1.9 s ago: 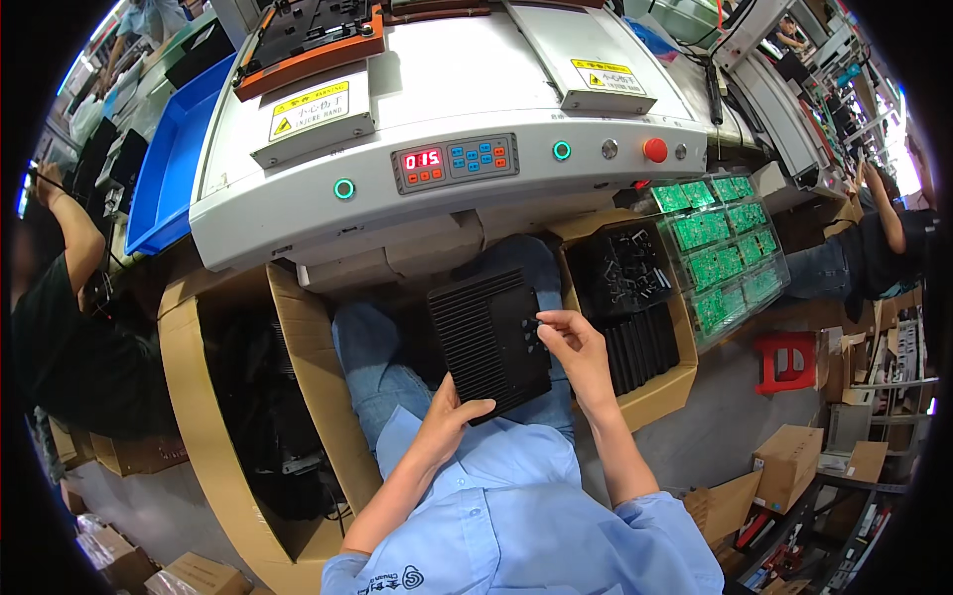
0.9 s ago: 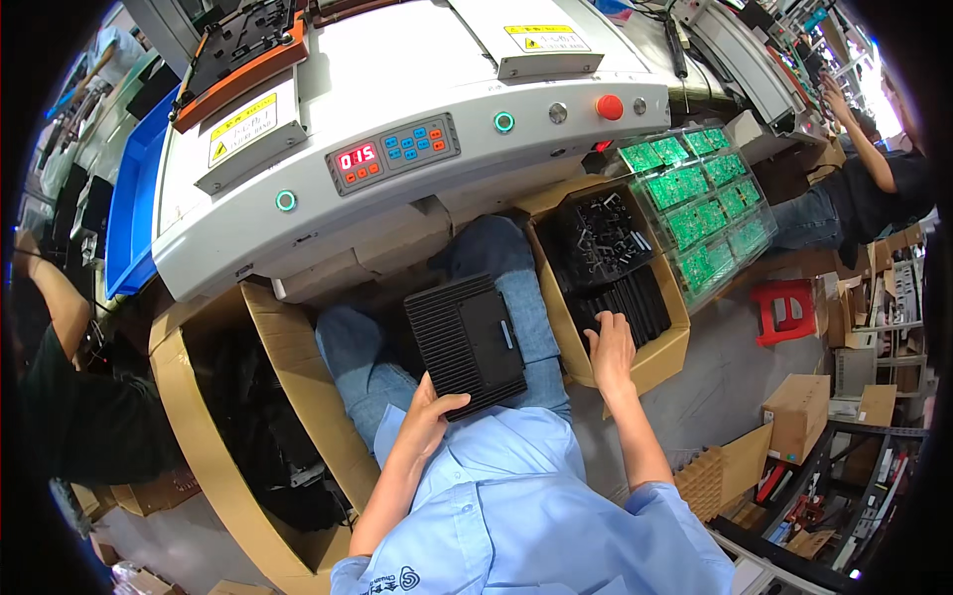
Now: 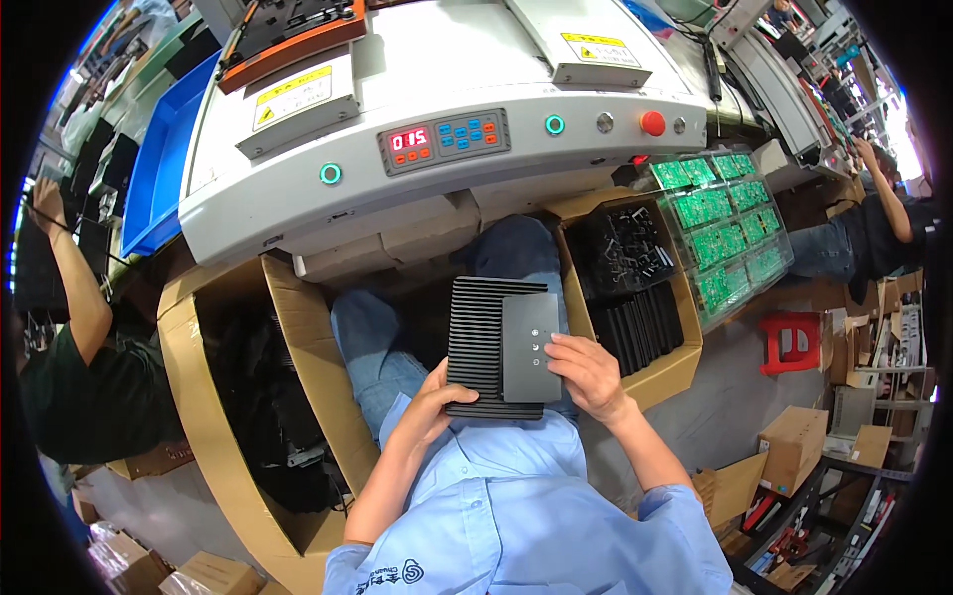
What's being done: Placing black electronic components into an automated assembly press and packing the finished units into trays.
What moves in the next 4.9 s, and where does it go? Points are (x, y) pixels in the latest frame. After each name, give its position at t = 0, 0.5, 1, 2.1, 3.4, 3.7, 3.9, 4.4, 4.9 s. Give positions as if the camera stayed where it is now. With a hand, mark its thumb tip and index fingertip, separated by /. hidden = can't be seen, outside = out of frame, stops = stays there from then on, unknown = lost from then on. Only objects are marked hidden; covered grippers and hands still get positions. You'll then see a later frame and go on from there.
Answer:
black ribbed plastic housing: (491, 347) (483, 361) (482, 361) (464, 357) (471, 322) (477, 282) (500, 268) outside outside
black cover plate with holes: (530, 347) (512, 373) hidden hidden hidden hidden hidden hidden hidden
left hand: (473, 395)/(479, 357) (450, 400)/(467, 363) (442, 367)/(436, 339) (459, 380)/(449, 344) (465, 347)/(459, 314) (472, 314)/(458, 277) (492, 310)/(480, 263) (303, 342)/(288, 324) (314, 378)/(299, 371)
right hand: (565, 365)/(556, 363) (544, 386)/(509, 379) (527, 357)/(526, 365) outside (709, 79)/(718, 86) (680, 168)/(664, 153) (574, 287)/(567, 257) outside (608, 2)/(627, 28)

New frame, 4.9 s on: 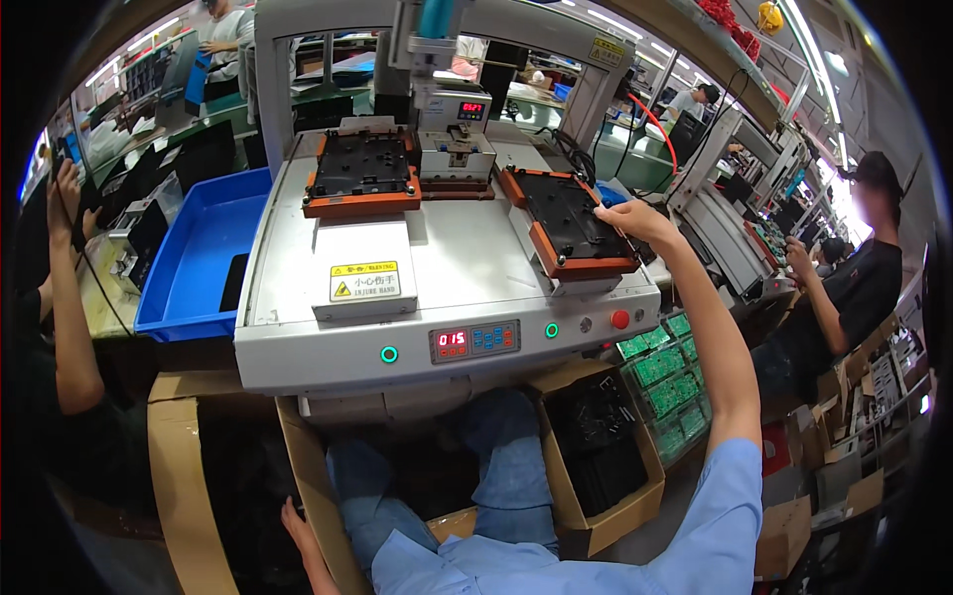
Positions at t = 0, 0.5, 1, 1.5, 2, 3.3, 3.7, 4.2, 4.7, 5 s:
black ribbed plastic housing: hidden hidden hidden hidden hidden (269, 540) (241, 534) (441, 492) (470, 512) (457, 553)
left hand: (301, 507)/(285, 497) (311, 497)/(305, 493) (318, 509)/(308, 504) (286, 524)/(266, 516) (308, 553)/(303, 553) (290, 544)/(271, 544) (216, 552)/(208, 545) (378, 492)/(378, 482) (406, 537)/(420, 491) (400, 535)/(438, 502)
right hand: (596, 209)/(608, 229) (577, 169)/(589, 178) (625, 233)/(639, 241) (632, 249)/(632, 240) (656, 418)/(657, 407) (559, 355)/(559, 331) (567, 350)/(566, 328) (507, 469)/(492, 448) (519, 508)/(505, 491) (514, 532)/(495, 529)

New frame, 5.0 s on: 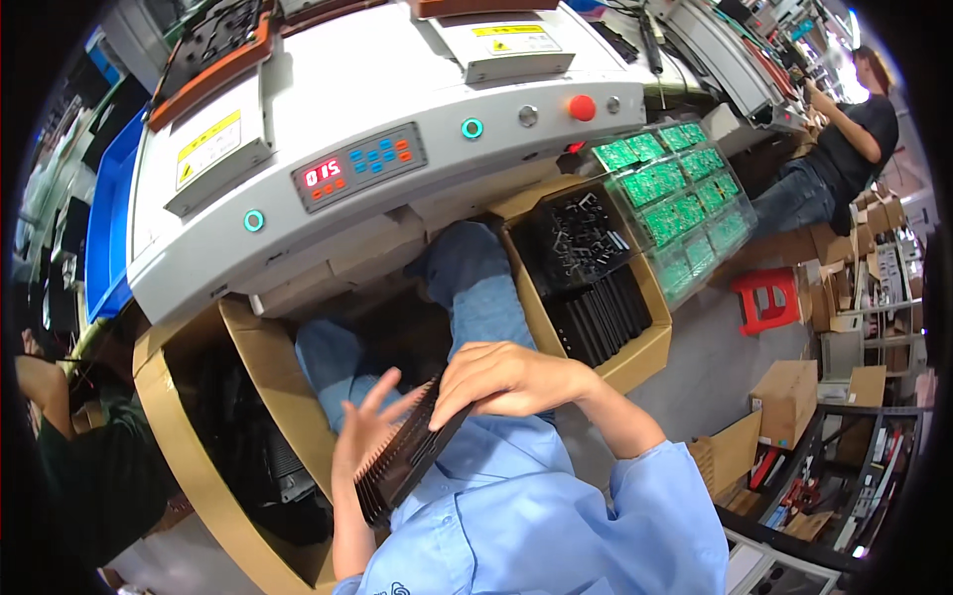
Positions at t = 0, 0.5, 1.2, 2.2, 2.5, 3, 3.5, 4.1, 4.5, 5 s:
black ribbed plastic housing: (410, 451) (396, 378) (397, 371) (415, 347) (431, 360) (434, 364) (430, 365) (428, 366) (430, 369) (440, 359)
small black button strip: hidden hidden (580, 209) (453, 323) (469, 343) (469, 348) (464, 347) (462, 349) (468, 351) hidden
black cover plate with holes: hidden hidden hidden hidden hidden hidden hidden (612, 300) (621, 299) (467, 343)
left hand: (345, 438)/(390, 382) (363, 380)/(365, 360) (368, 376)/(364, 353) (411, 371)/(389, 345) (414, 376)/(398, 344) (414, 375)/(403, 349) (409, 375)/(399, 350) (408, 377)/(396, 350) (411, 373)/(403, 350) (431, 369)/(420, 346)
right hand: (471, 418)/(440, 421) (575, 237)/(565, 221) (580, 231)/(578, 219) (465, 327)/(470, 306) (471, 346)/(467, 335) (573, 340)/(582, 328) (597, 327)/(605, 324) (631, 307)/(607, 283) (636, 324)/(630, 277) (469, 373)/(487, 312)

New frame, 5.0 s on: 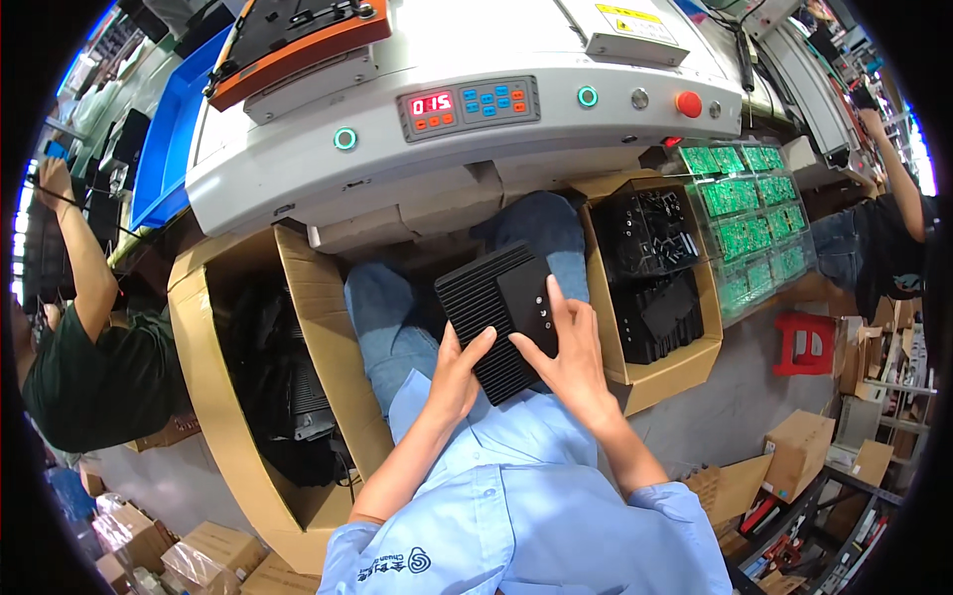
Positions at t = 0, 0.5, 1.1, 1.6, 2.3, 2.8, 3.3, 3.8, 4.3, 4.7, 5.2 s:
black ribbed plastic housing: (295, 22) (295, 22) (295, 22) (295, 22) outside outside (722, 41) stops
black ribbed plastic housing: (499, 320) (471, 354) (403, 316) (375, 318) (376, 313) (377, 311) (401, 280) (388, 278) outside outside outside
black cover plate with holes: (530, 309) (501, 354) hidden hidden hidden hidden hidden hidden hidden hidden hidden
left hand: (489, 329)/(481, 303) (434, 307)/(463, 306) (409, 355)/(410, 307) (379, 351)/(377, 308) (376, 349)/(368, 301) (366, 342)/(360, 292) (390, 319)/(379, 263) (399, 314)/(403, 259) (314, 327)/(316, 292) (305, 341)/(306, 319) (306, 340)/(308, 320)
right hand: (524, 341)/(557, 282) (536, 397)/(507, 357) (453, 271)/(470, 278) outside outside (758, 33)/(749, 32) (730, 63)/(728, 74) (485, 272)/(488, 242) outside outside outside

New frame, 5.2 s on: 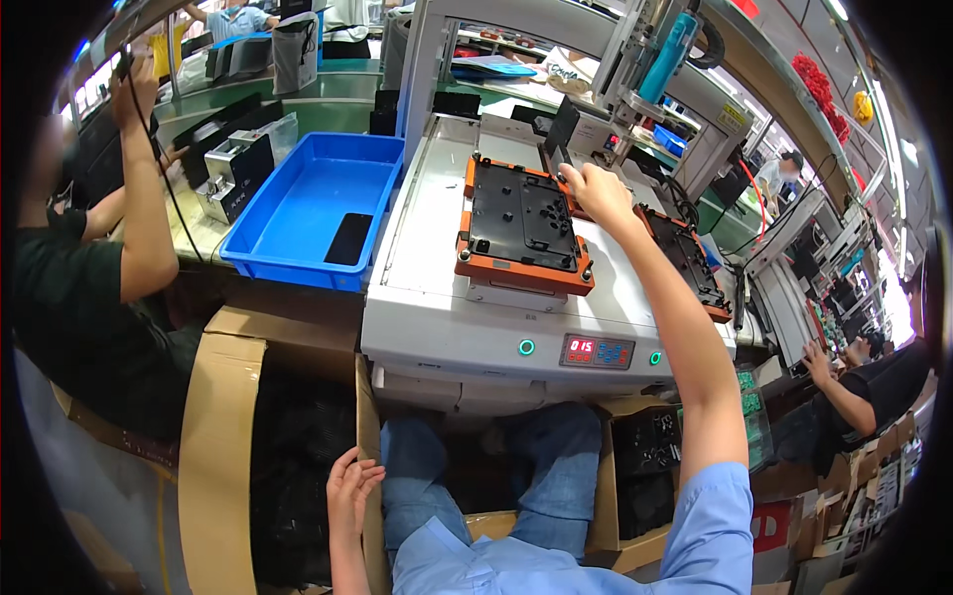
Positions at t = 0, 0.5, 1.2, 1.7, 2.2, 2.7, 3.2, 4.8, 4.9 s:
left hand: (355, 466)/(356, 449) (354, 465)/(355, 449) (328, 479)/(325, 470) (346, 453)/(343, 443) (411, 412)/(409, 401) (420, 393)/(418, 382) (435, 414)/(434, 402) (363, 536)/(356, 530) (354, 531)/(349, 530)
right hand: (562, 169)/(582, 188) (550, 167)/(560, 187) (560, 282)/(574, 261) (486, 384)/(520, 347) (721, 294)/(712, 304) (671, 216)/(678, 224) (696, 257)/(688, 274) (755, 329)/(749, 322) (759, 349)/(758, 341)

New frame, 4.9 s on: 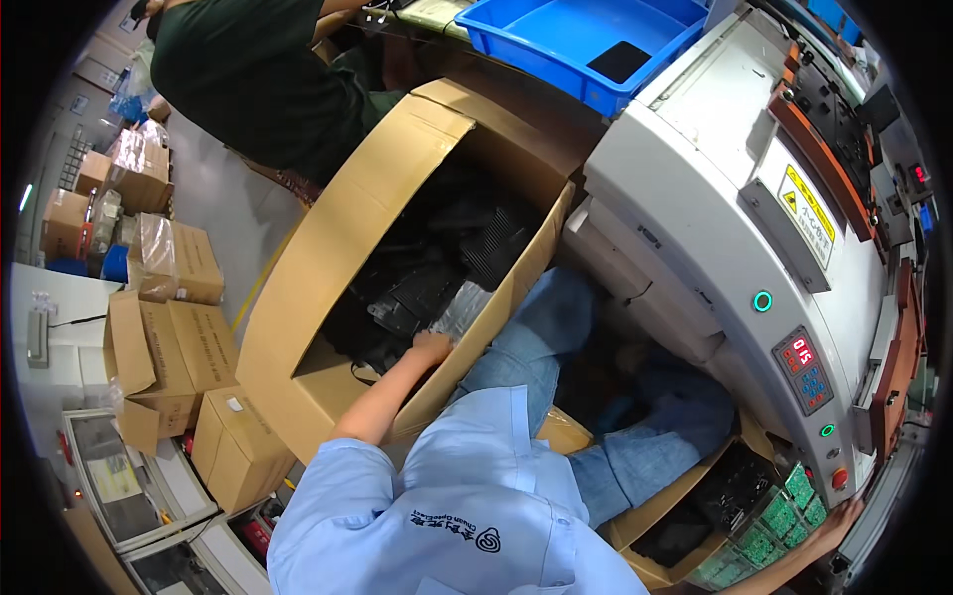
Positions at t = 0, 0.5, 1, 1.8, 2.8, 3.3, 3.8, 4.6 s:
black ribbed plastic housing: hidden (397, 239) (387, 255) (576, 436) (562, 416) (592, 432) (581, 432) (581, 433)
small black button strip: hidden hidden hidden hidden (750, 491) (639, 443) (628, 433) (622, 440)
left hand: (451, 343)/(447, 339) (381, 248)/(384, 226) (355, 282)/(349, 261) (581, 398)/(596, 398) (592, 413)/(629, 416) (630, 434)/(652, 419) (621, 432)/(642, 415) (619, 432)/(641, 415)
right hand: (853, 513)/(859, 504) (751, 537)/(757, 526) (703, 538)/(716, 546) (677, 545)/(701, 543) (753, 494)/(755, 503) (633, 454)/(653, 450) (626, 450)/(646, 439) (623, 455)/(636, 452)

